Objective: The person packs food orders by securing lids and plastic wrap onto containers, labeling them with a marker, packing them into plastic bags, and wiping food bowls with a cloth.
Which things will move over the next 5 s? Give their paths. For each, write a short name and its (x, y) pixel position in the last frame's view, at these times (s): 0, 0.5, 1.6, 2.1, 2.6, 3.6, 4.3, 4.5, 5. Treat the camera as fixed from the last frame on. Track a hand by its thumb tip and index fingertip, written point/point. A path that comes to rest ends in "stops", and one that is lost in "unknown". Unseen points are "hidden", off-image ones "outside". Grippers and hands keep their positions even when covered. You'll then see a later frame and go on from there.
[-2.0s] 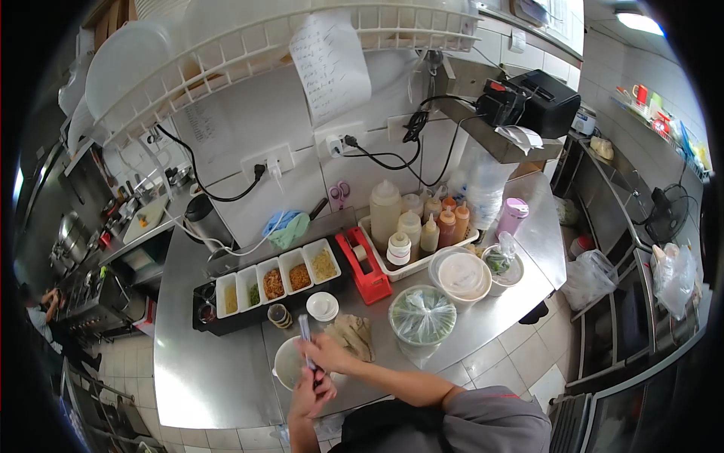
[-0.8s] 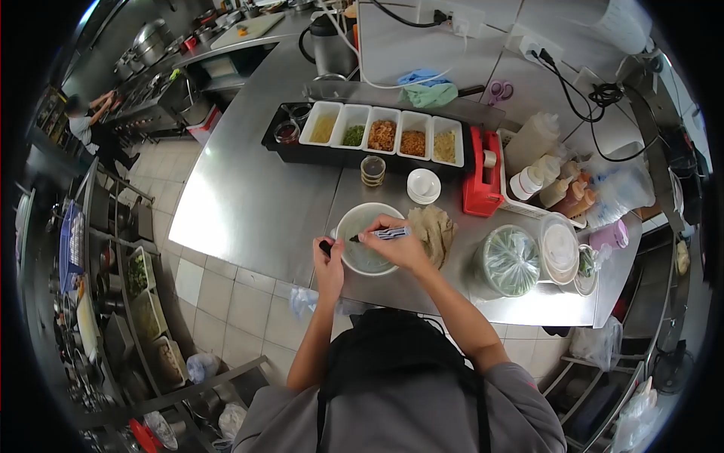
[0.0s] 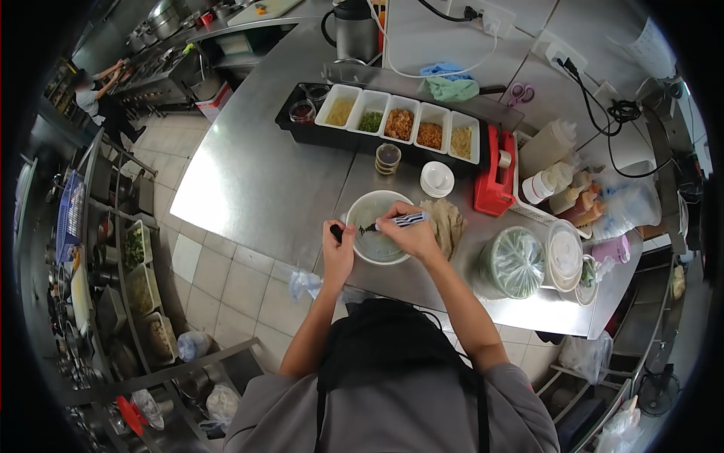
marker pen: (400, 221) (411, 220) (428, 222) (438, 221) (445, 224) (445, 210) (406, 236) (487, 184) hidden
black marker cap: (337, 233) (338, 233) (338, 233) (337, 232) (337, 233) (331, 234) (371, 249) hidden hidden
left hand: (350, 224)/(343, 229) (351, 224)/(345, 229) (349, 224)/(344, 231) (350, 224)/(345, 231) (351, 223)/(345, 230) (341, 233)/(336, 223) (375, 260)/(362, 213) (384, 244)/(354, 200) (361, 324)/(341, 306)
right hand: (381, 223)/(388, 224) (388, 219)/(394, 223) (407, 218)/(412, 224) (417, 216)/(423, 223) (425, 216)/(428, 223) (427, 201)/(427, 202) (385, 242)/(382, 240) (466, 180)/(466, 174) (500, 138)/(507, 137)

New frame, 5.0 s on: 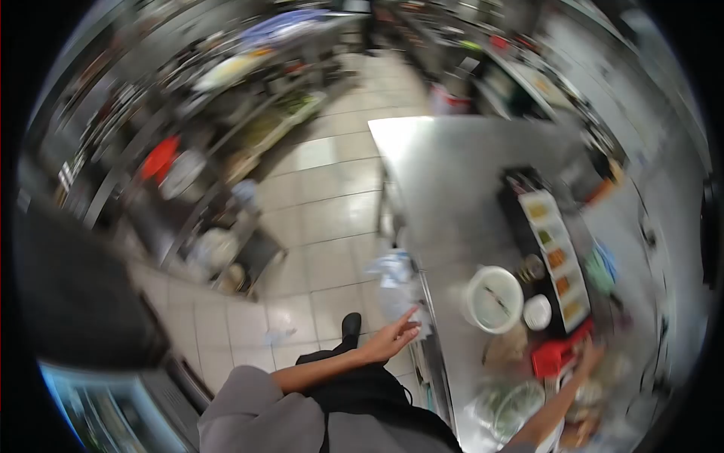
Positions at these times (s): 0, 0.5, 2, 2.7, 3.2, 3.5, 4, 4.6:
left hand: (415, 332)/(415, 308) (259, 375)/(260, 361) (86, 266)/(89, 268) (95, 174)/(99, 174) (108, 150)/(112, 150) (115, 144)/(117, 148) stops
right hand: (587, 334)/(589, 339) (315, 292)/(316, 280) (89, 213)/(90, 216) (122, 155)/(125, 147) (118, 128)/(115, 127) (128, 140)/(129, 145) (115, 123)/(121, 127) (113, 148)/(118, 147)

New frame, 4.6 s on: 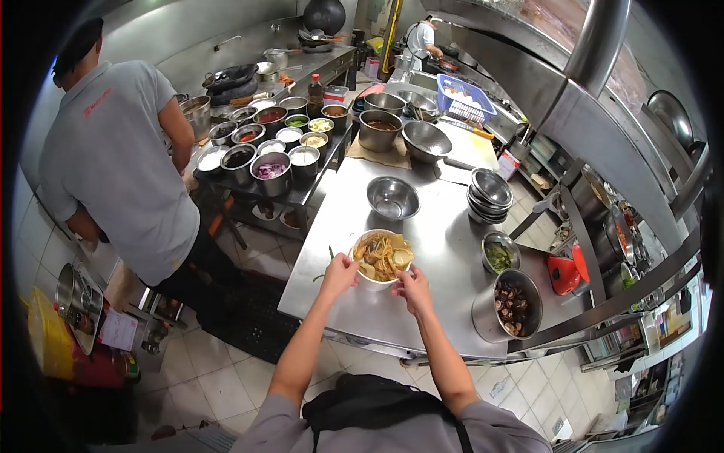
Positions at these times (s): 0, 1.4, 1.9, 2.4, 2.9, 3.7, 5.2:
white paper bowl of noodles: (381, 258) (441, 312) (541, 407) (586, 411) (618, 380) (631, 280) (629, 243)
beige wiping cloth: hidden hidden hidden hidden (634, 284) (634, 284) (627, 271)
left hand: (357, 262)/(352, 263) (413, 307)/(409, 304) (533, 399)/(531, 397) (584, 400)/(582, 400) (619, 368)/(616, 369) (627, 274)/(627, 275) (630, 265)/(632, 265)
right hand: (403, 269)/(404, 264) (470, 317)/(471, 316) (552, 418)/(552, 417) (593, 422)/(592, 421) (625, 387)/(624, 387) (633, 311)/(635, 308) (634, 268)/(634, 266)

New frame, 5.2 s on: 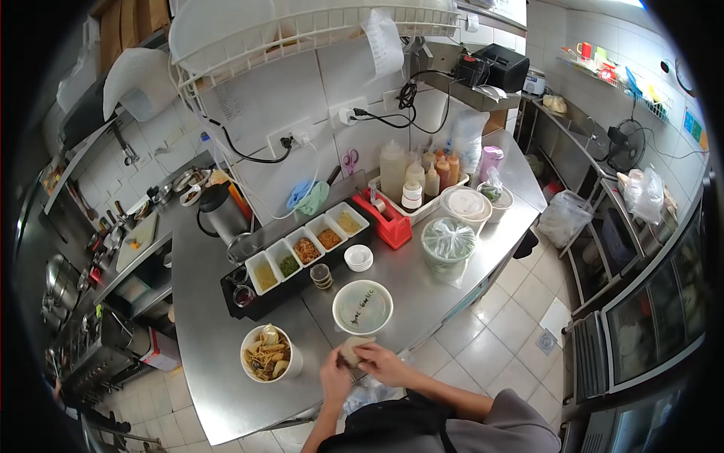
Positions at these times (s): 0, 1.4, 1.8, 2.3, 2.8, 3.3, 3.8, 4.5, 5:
beige wiping cloth: (355, 351) (287, 324) (291, 319) (297, 331) (300, 336) (308, 340) (309, 344) (305, 348) (314, 365)
left hand: (343, 359)/(343, 344) (242, 351)/(242, 351) (244, 357)/(244, 358) (246, 334)/(247, 335) (245, 374)/(247, 375) (231, 351)/(236, 356) (245, 366)/(262, 373) (241, 377)/(253, 352) (242, 370)/(256, 349)
right hand: (358, 361)/(354, 350) (239, 343)/(243, 340) (267, 316)/(269, 313) (271, 333)/(275, 326) (289, 349)/(297, 349) (279, 328)/(285, 325) (308, 354)/(311, 344) (299, 345)/(295, 336) (308, 336)/(299, 329)

